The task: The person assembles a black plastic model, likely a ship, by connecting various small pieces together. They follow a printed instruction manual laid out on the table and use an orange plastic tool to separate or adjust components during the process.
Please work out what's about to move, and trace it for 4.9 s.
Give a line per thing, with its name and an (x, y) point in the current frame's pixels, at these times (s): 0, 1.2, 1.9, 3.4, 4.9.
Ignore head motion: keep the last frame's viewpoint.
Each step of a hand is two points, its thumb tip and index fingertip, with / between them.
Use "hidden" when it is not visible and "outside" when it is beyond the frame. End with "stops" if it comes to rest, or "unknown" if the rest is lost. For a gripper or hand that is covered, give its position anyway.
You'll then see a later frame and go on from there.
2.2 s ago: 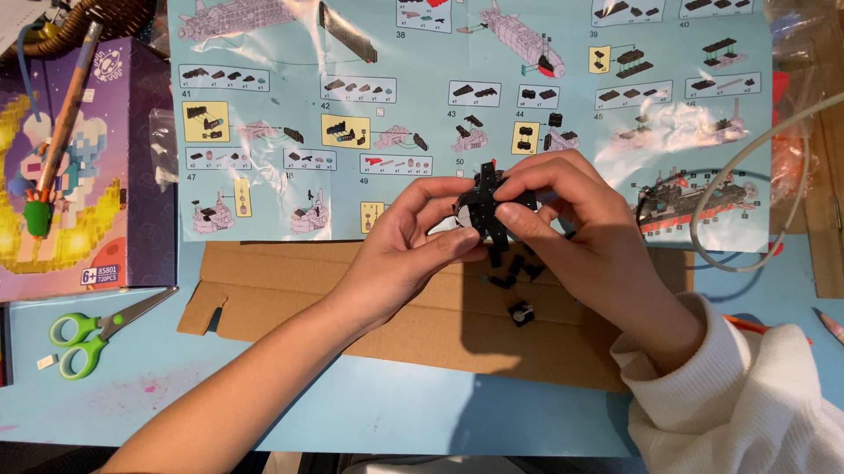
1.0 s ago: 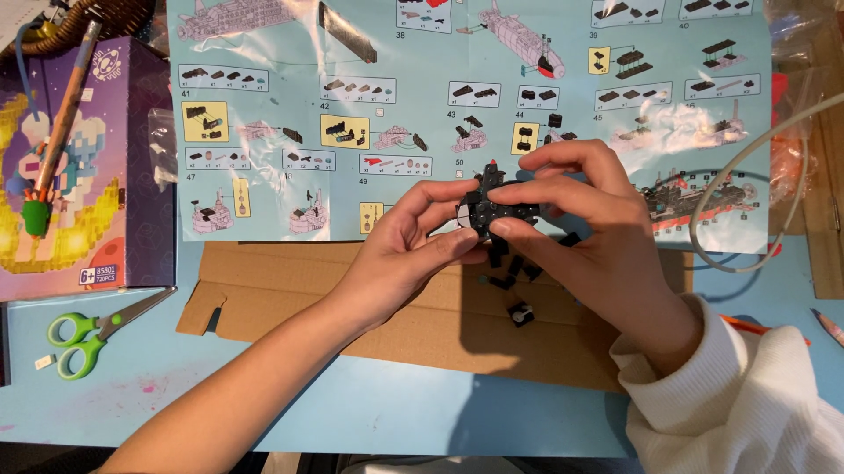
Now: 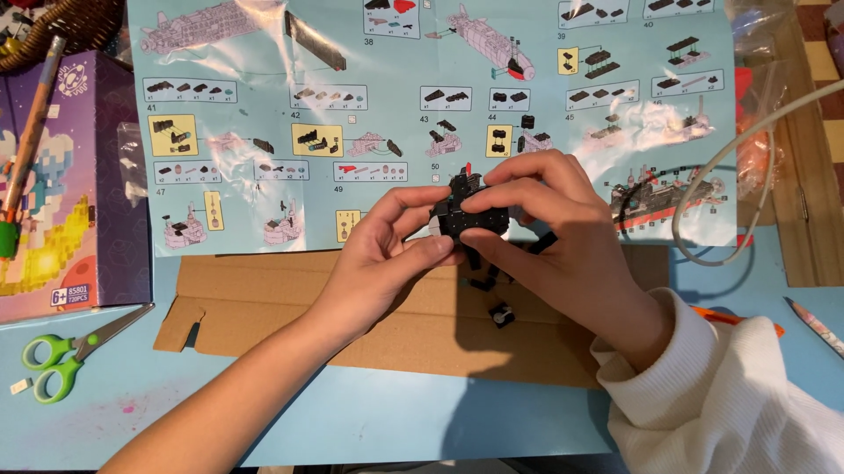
black brick model assembly: (458, 216) (457, 225) (444, 241) (463, 221) (450, 228)
left hand: (446, 242)/(449, 197) (440, 254)/(442, 211) (429, 270)/(431, 221) (433, 231)/(449, 196) (421, 225)/(437, 205)
right hand: (472, 232)/(468, 205) (488, 223)/(473, 193) (483, 230)/(469, 195) (488, 223)/(478, 194) (489, 229)/(484, 193)

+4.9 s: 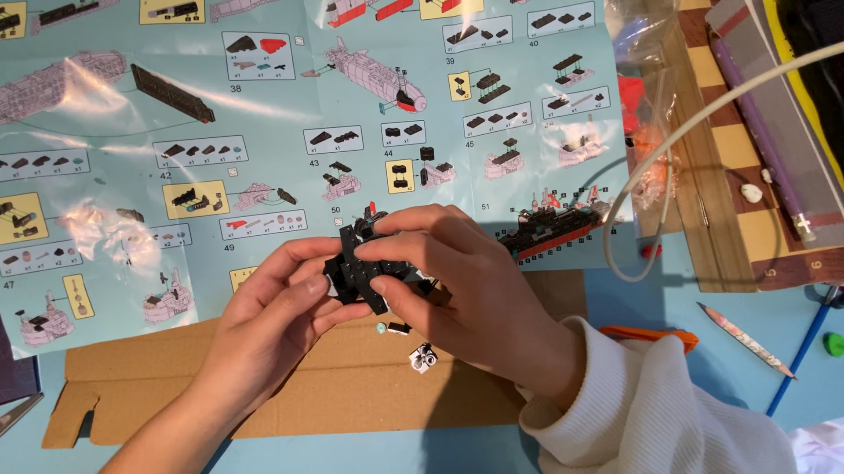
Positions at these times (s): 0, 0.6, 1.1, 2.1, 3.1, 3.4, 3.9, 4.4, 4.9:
black brick model assembly: (356, 275) (356, 276) (356, 276) (356, 276) (355, 277) (356, 276) (357, 275) (358, 275) (360, 254)
small black brick piece: (381, 269) (380, 273) (380, 274) (382, 271) (383, 270) (381, 270) (385, 270) (387, 269) (400, 217)
right hand: (383, 282)/(364, 250) (381, 283)/(364, 253) (380, 288)/(362, 253) (380, 286)/(364, 250) (381, 285)/(365, 251) (381, 282)/(367, 250) (379, 286)/(365, 250) (385, 284)/(368, 253) (421, 234)/(408, 199)

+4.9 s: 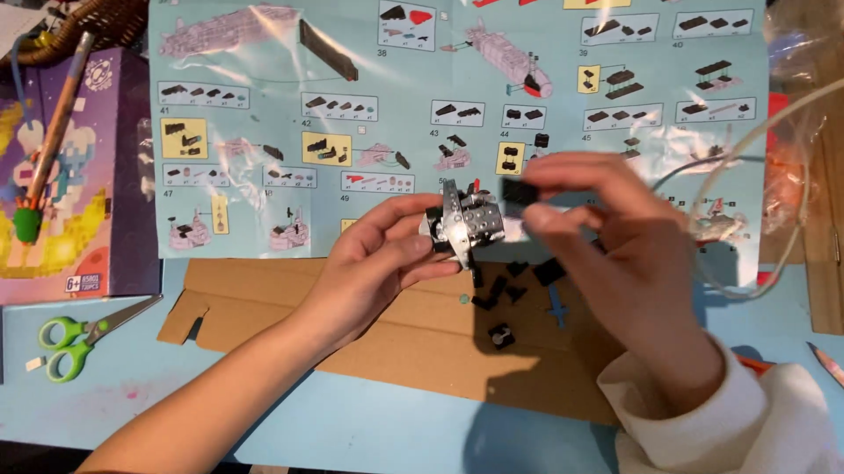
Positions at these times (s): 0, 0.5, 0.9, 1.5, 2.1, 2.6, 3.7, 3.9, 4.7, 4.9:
black brick model assembly: (463, 225) (380, 162) (457, 257) (456, 256) (454, 250) (461, 241) stops
small black brick piece: (520, 194) (713, 100) (491, 250) (480, 259) (484, 243) (492, 236) (495, 242) stops
left hand: (424, 237)/(443, 204) (341, 200)/(357, 147) (426, 275)/(444, 225) (427, 274)/(446, 225) (424, 266)/(441, 222) (425, 263)/(441, 218) (437, 261)/(451, 220) stops
right hand: (538, 212)/(530, 178) (729, 136)/(723, 102) (500, 264)/(490, 232) (482, 272)/(468, 238) (495, 258)/(486, 223) (504, 251)/(497, 222) (491, 254)/(483, 224) (491, 256)/(482, 225) (491, 256)/(478, 222) (489, 258)/(476, 220)

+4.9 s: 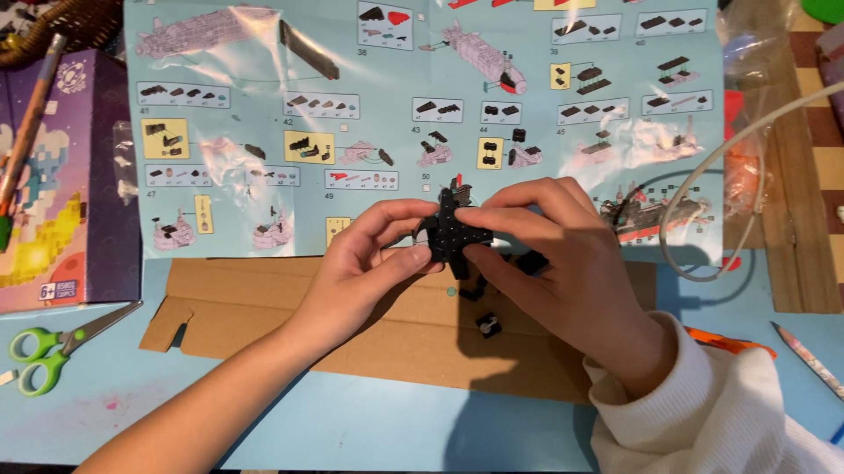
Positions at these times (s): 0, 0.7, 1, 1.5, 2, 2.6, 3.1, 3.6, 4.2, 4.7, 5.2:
black brick model assembly: (451, 234) (450, 234) (453, 230) (457, 234) (455, 242) (454, 226) (445, 216) (449, 225) (449, 236) (448, 236) (445, 246)
left hand: (423, 254)/(434, 212) (421, 252)/(432, 212) (422, 253)/(433, 213) (441, 269)/(436, 219) (446, 267)/(434, 228) (444, 248)/(435, 210) (425, 223)/(430, 200) (436, 241)/(442, 198) (432, 257)/(450, 210) (426, 253)/(437, 204) (433, 270)/(431, 220)
right hand: (473, 248)/(460, 212) (474, 249)/(466, 214) (488, 234)/(493, 180) (472, 254)/(464, 211) (466, 267)/(468, 219) (466, 244)/(463, 201) (474, 232)/(467, 184) (484, 231)/(484, 193) (486, 246)/(487, 213) (482, 244)/(473, 208) (477, 252)/(474, 215)

